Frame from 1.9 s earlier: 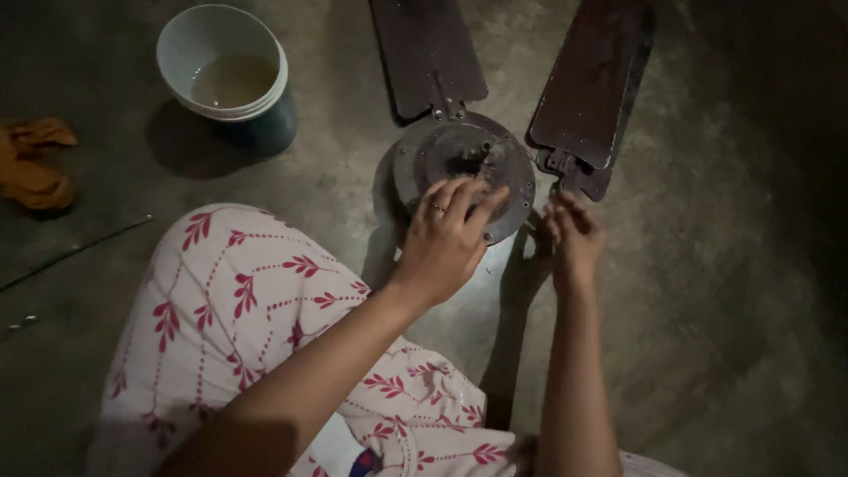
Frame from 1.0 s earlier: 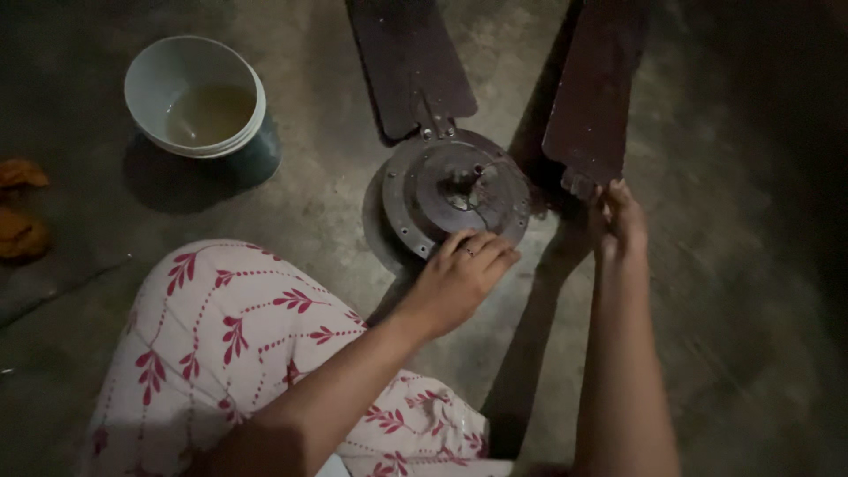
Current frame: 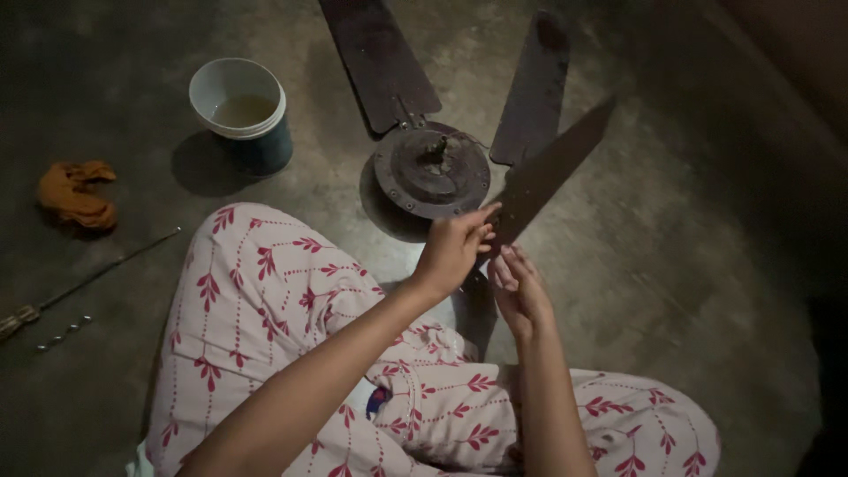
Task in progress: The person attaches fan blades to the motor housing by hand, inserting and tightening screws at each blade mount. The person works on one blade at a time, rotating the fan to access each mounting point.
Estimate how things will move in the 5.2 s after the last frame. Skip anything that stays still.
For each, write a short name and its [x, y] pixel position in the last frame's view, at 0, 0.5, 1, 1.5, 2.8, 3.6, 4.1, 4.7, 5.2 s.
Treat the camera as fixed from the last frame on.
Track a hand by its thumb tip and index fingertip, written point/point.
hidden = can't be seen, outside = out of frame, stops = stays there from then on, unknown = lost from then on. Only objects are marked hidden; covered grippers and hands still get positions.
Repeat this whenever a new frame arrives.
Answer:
dark brown fan blade: [546, 179] [587, 228] [594, 231] [595, 234] [595, 245] [590, 246] [588, 246] stops
left hand: [485, 230]/[498, 204] [476, 256]/[506, 245] [468, 224]/[482, 185] [449, 220]/[466, 200] [466, 221]/[482, 179] [463, 222]/[476, 185] [454, 220]/[472, 186] [441, 235]/[452, 213] [109, 321]/[106, 293]
right hand: [517, 247]/[503, 238] [576, 233]/[529, 225] [555, 239]/[540, 227] [536, 233]/[533, 226] [519, 223]/[524, 222] [512, 223]/[516, 224] [504, 230]/[502, 230] [459, 228]/[456, 217] [154, 288]/[145, 279]

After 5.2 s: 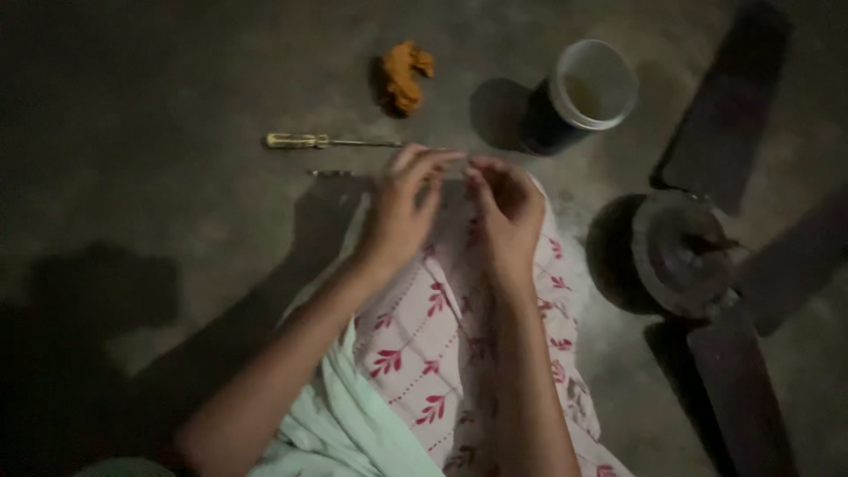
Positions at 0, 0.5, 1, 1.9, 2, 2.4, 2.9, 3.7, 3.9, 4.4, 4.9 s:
dark brown fan blade: [739, 397] [739, 397] [739, 397] [739, 397] [739, 397] [784, 451] [780, 443] [760, 438] stops
small metal screw: [347, 174] [347, 174] [360, 154] [718, 279] [747, 292] [778, 309] [761, 303] [744, 297] stops
left hand: [436, 181]/[452, 159] [337, 167]/[334, 150] [351, 157]/[346, 152] [747, 282]/[745, 275] [777, 294]/[776, 288] [783, 308]/[797, 297] [736, 306]/[770, 287] [732, 304]/[760, 285] stops
right hand: [475, 180]/[474, 168] [379, 164]/[369, 153] [386, 157]/[381, 146] [742, 293]/[740, 284] [771, 303]/[767, 295] [807, 313]/[803, 306] [792, 303]/[795, 299] [774, 298]/[778, 293] stops

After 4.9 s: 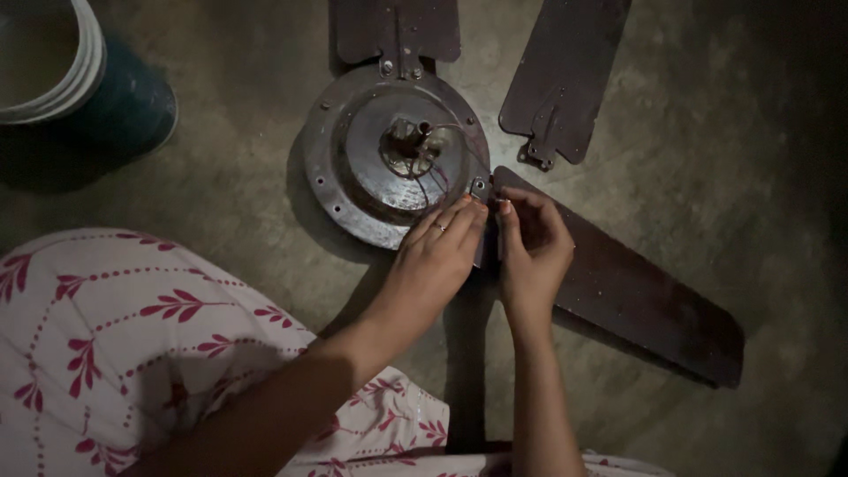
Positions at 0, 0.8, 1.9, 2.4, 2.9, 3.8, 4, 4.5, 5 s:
small metal screw: [500, 199] [498, 200] [495, 200] [497, 202] [493, 207] [491, 207] [496, 203] [478, 197] [468, 195]
left hand: [466, 242]/[480, 207] [469, 244]/[479, 212] [471, 244]/[490, 209] [475, 242]/[488, 207] [474, 243]/[487, 212] [471, 243]/[483, 211] [469, 244]/[481, 212] [472, 244]/[479, 220] [466, 241]/[470, 224]
right hand: [506, 203]/[507, 193] [504, 204]/[503, 195] [504, 209]/[501, 190] [505, 212]/[503, 191] [499, 215]/[497, 195] [499, 212]/[496, 196] [502, 207]/[504, 193] [491, 203]/[492, 189] [484, 204]/[478, 186]

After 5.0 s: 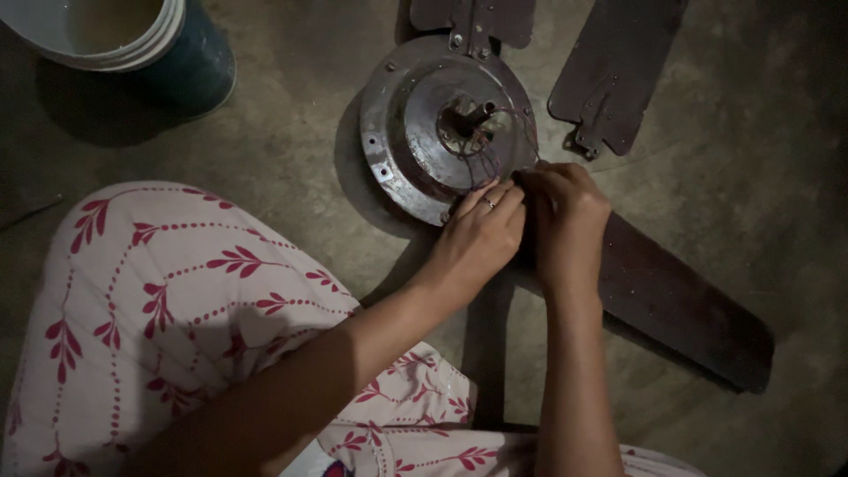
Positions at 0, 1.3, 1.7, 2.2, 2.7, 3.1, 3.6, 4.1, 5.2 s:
dark brown fan blade: [656, 289] [651, 288] [652, 287] [648, 284] [655, 285] [646, 283] [639, 285] [644, 285] [638, 280]
right hand: [534, 185]/[529, 167] [520, 172]/[526, 168] [528, 178]/[531, 164] [519, 167]/[530, 168] [524, 174]/[528, 168] [530, 178]/[531, 162] [518, 175]/[520, 163] [518, 172]/[525, 166] [523, 167]/[526, 166]

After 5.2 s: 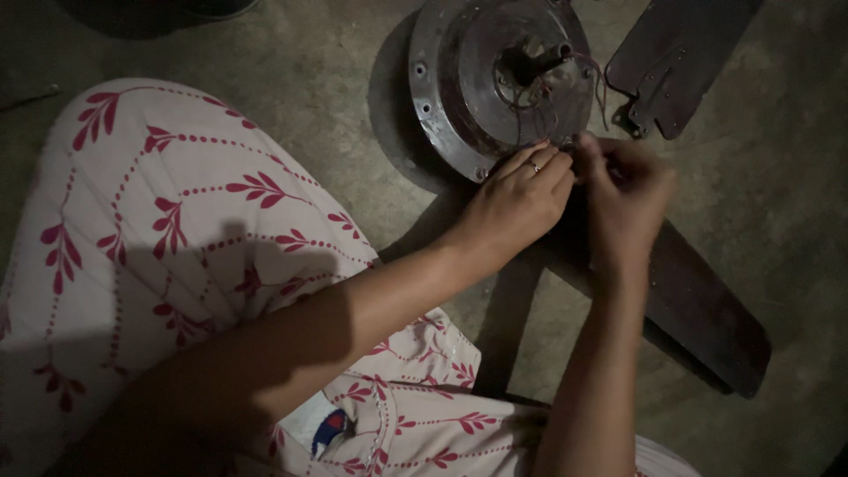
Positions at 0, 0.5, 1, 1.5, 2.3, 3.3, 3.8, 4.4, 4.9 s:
dark brown fan blade: [678, 276] [680, 273] [676, 270] [662, 269] [662, 263] [663, 262] [663, 259] [665, 258] [664, 267]
small metal screw: [572, 140] [569, 142] [570, 141] [563, 142] [553, 137] [559, 136] [554, 135] [554, 136] [552, 142]
left hand: [553, 186]/[563, 172] [555, 186]/[564, 169] [557, 186]/[563, 170] [551, 179]/[558, 159] stops
right hand: [584, 141]/[585, 141] [583, 139]/[586, 136] [583, 136]/[588, 141] [571, 134]/[579, 138] [566, 142]/[578, 147] [567, 131]/[573, 140] [565, 136]/[569, 139] [562, 135]/[565, 136] [559, 135]/[566, 146]

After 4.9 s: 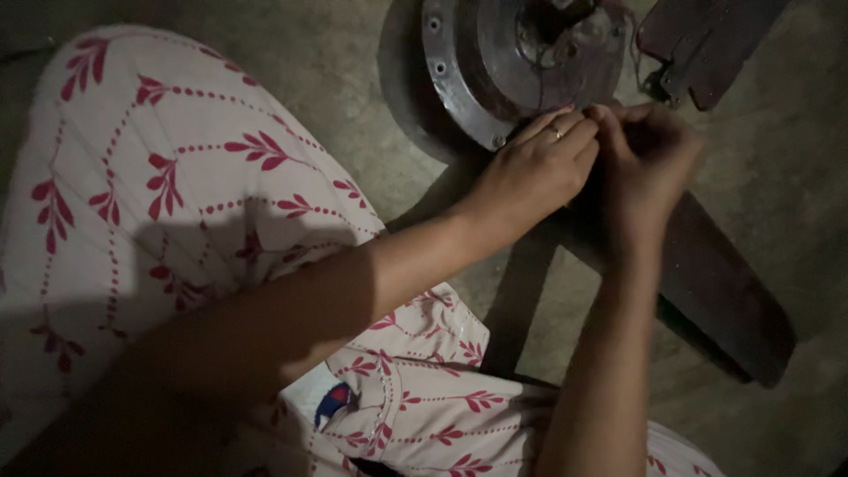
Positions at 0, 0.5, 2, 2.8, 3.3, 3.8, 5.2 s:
dark brown fan blade: [702, 258] [701, 264] [698, 264] [708, 261] [679, 265] [670, 249] [670, 249]
small metal screw: [588, 111] [591, 113] [594, 109] [601, 107] [604, 141] hidden hidden
left hand: [578, 154]/[589, 130] [578, 157]/[588, 131] [576, 153]/[583, 135] [577, 164]/[594, 133] [547, 187]/[557, 182] [399, 225]/[418, 226] outside
right hand: [596, 105]/[601, 119] [600, 107]/[601, 103] [603, 115]/[600, 104] [611, 109]/[612, 104] [606, 184]/[621, 172] [442, 244]/[449, 228] outside

